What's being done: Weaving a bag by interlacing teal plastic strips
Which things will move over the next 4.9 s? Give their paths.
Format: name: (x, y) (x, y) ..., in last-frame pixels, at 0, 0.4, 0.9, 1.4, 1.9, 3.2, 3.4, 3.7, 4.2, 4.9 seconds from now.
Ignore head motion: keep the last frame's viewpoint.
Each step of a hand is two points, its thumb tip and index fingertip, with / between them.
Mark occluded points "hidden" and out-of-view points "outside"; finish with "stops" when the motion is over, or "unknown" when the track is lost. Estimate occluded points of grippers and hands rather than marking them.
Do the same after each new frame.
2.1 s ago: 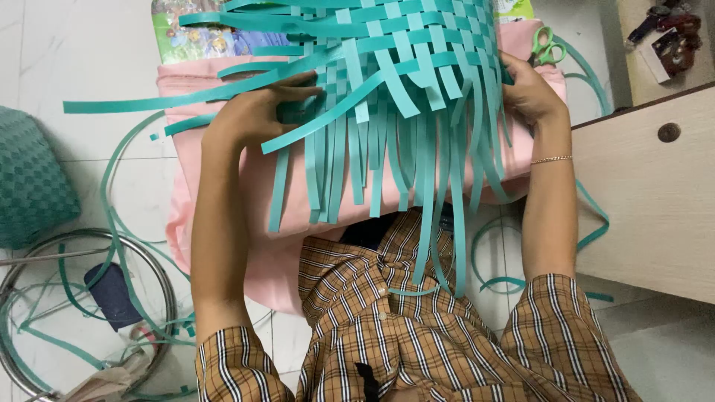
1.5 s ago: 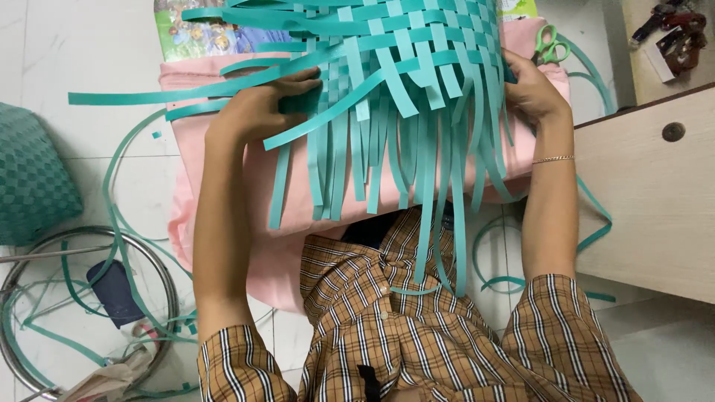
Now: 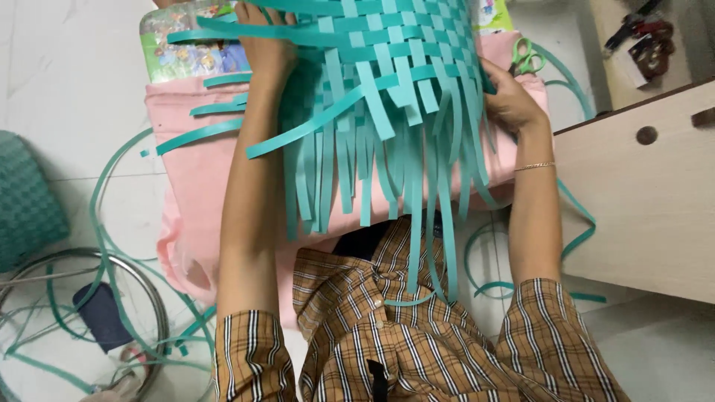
partly woven teal bag: (378, 69) (373, 51) (379, 32) (381, 41) (376, 76) (365, 98) (365, 98) (366, 98) stops
long teal plastic strip: (488, 84) (494, 75) outside outside (615, 169) (327, 191) (325, 196) (336, 203) (341, 231) (328, 179)
left hand: (290, 15)/outside outside outside (286, 15)/outside (244, 134)/(229, 126) (275, 198)/(290, 185) (274, 196)/(283, 193) (273, 195)/(280, 199) (290, 226)/(297, 230) (280, 171)/(272, 162)
right hand: (467, 97)/(465, 56) (493, 99)/(475, 58) outside outside (659, 70)/(649, 76) (312, 173)/(311, 160) (300, 172)/(282, 176) (298, 171)/(284, 177) (297, 162)/(285, 160) (316, 173)/(299, 147)

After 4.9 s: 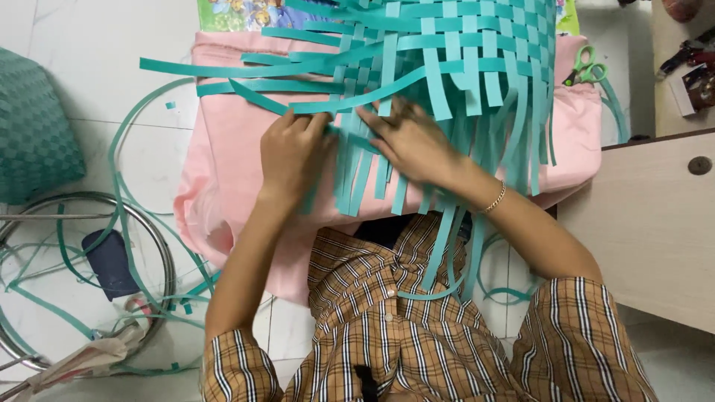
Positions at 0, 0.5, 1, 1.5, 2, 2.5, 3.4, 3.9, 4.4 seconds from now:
long teal plastic strip: (374, 148) (377, 130) (378, 136) (384, 138) (390, 139) (394, 145) stops
left hand: (331, 132)/(328, 120) (337, 135)/(336, 115) (310, 113)/(335, 88) (320, 93)/(337, 81) (328, 88)/(348, 77) (329, 92)/(340, 82) (332, 51)/(350, 37) (322, 75)/(345, 59) (327, 69)/(349, 53)
right hand: (370, 139)/(356, 109) (359, 134)/(378, 134) (365, 148)/(355, 90) (368, 151)/(356, 88) (379, 150)/(361, 86) (392, 97)/(375, 58) (409, 78)/(411, 51) (449, 120)/(450, 104) (436, 110)/(437, 89)

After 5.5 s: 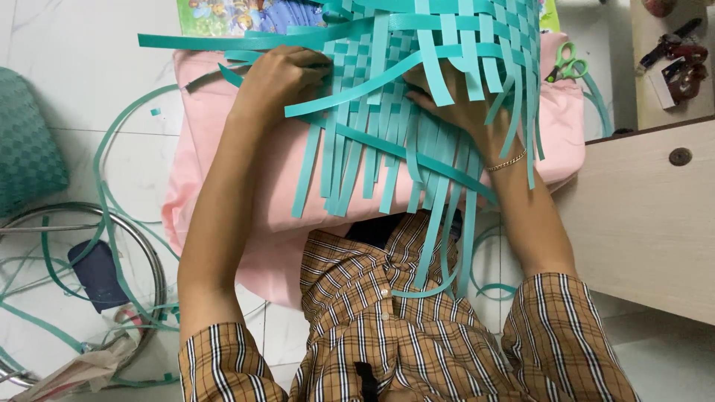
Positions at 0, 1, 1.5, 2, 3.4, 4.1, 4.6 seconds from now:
long teal plastic strip: (385, 146) (385, 146) (385, 146) (378, 151) (380, 164) (386, 166) (383, 160)
left hand: (315, 81)/(328, 70) (301, 105)/(334, 84) (310, 97)/(327, 80) (314, 128)/(333, 117) (344, 155)/(343, 142) (334, 136)/(341, 127) (341, 132)/(333, 120)
right hand: (411, 90)/(410, 71) (372, 100)/(400, 79) (381, 94)/(397, 87) (369, 116)/(389, 111) (355, 117)/(393, 130) (357, 120)/(382, 132) (377, 170)/(377, 138)

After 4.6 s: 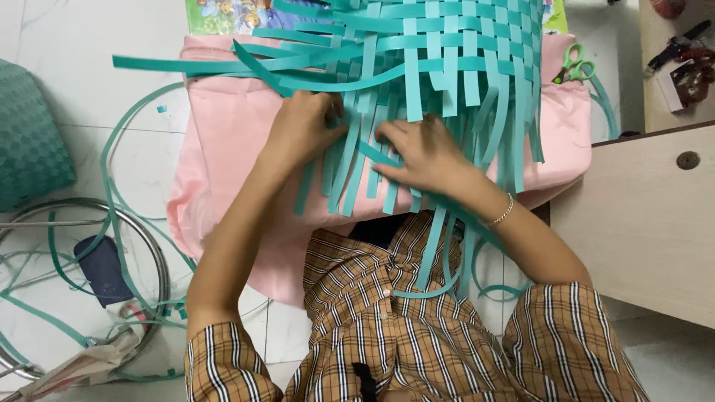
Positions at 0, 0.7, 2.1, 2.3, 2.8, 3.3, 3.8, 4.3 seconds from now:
long teal plastic strip: (385, 160) (386, 144) (391, 151) (391, 140) (381, 123) (377, 112) (378, 113) (393, 129)
left hand: (345, 131)/(336, 119) (343, 128)/(335, 97) (326, 137)/(348, 100) (330, 140)/(334, 94) (308, 129)/(339, 93) (320, 105)/(331, 88) (328, 98)/(338, 96) (370, 132)/(385, 108)
right hand: (380, 169)/(380, 137) (374, 148)/(371, 130) (401, 170)/(411, 134) (405, 148)/(408, 124) (381, 129)/(387, 111) (375, 115)/(379, 89) (382, 119)/(390, 94) (406, 142)/(404, 126)

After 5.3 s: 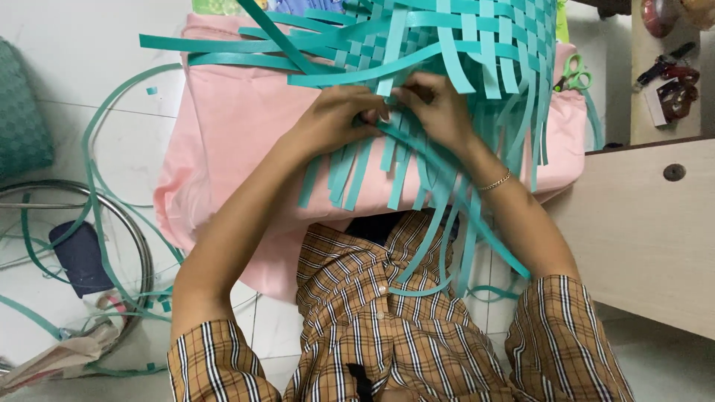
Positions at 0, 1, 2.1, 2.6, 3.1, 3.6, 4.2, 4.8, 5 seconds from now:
long teal plastic strip: (397, 134) (404, 119) (410, 135) (408, 116) (408, 114) (407, 111) (425, 126) (425, 136) (427, 137)
left hand: (374, 134)/(382, 120) (383, 106)/(404, 106) (379, 129)/(399, 129) (376, 124)/(391, 83) (377, 118)/(379, 83) (375, 111)/(394, 92) (375, 113)/(425, 96) (369, 108)/(414, 113) (377, 109)/(417, 117)
right hand: (393, 95)/(395, 98) (420, 125)/(416, 106) (425, 108)/(423, 105) (416, 131)/(416, 100) (417, 127)/(417, 109) (452, 110)/(457, 100) (452, 134)/(465, 131) (431, 153)/(420, 135) (428, 143)/(437, 119)

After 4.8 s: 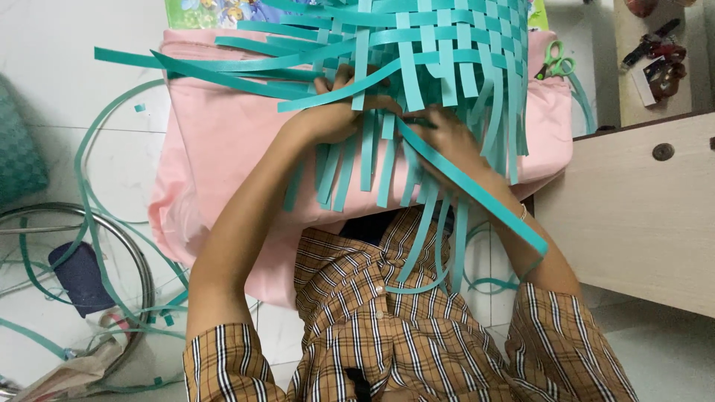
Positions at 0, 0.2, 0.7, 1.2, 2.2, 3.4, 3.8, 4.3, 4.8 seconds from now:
long teal plastic strip: (407, 132) (408, 133) (415, 118) (418, 121) (400, 102) (422, 119) (420, 125) (424, 133) (418, 113)
left hand: (348, 108)/(393, 109) (355, 108)/(395, 113) (350, 108)/(399, 110) (351, 127)/(396, 116) (354, 113)/(381, 91) (400, 107)/(427, 103) (401, 107)/(416, 108) (402, 109)/(417, 107) (398, 114)/(422, 98)
right hand: (413, 148)/(401, 131) (410, 138)/(417, 113) (437, 113)/(440, 88) (434, 125)/(434, 105) (418, 110)/(413, 100) (419, 160)/(425, 130) (428, 161)/(421, 135) (437, 130)/(425, 121) (436, 123)/(436, 108)

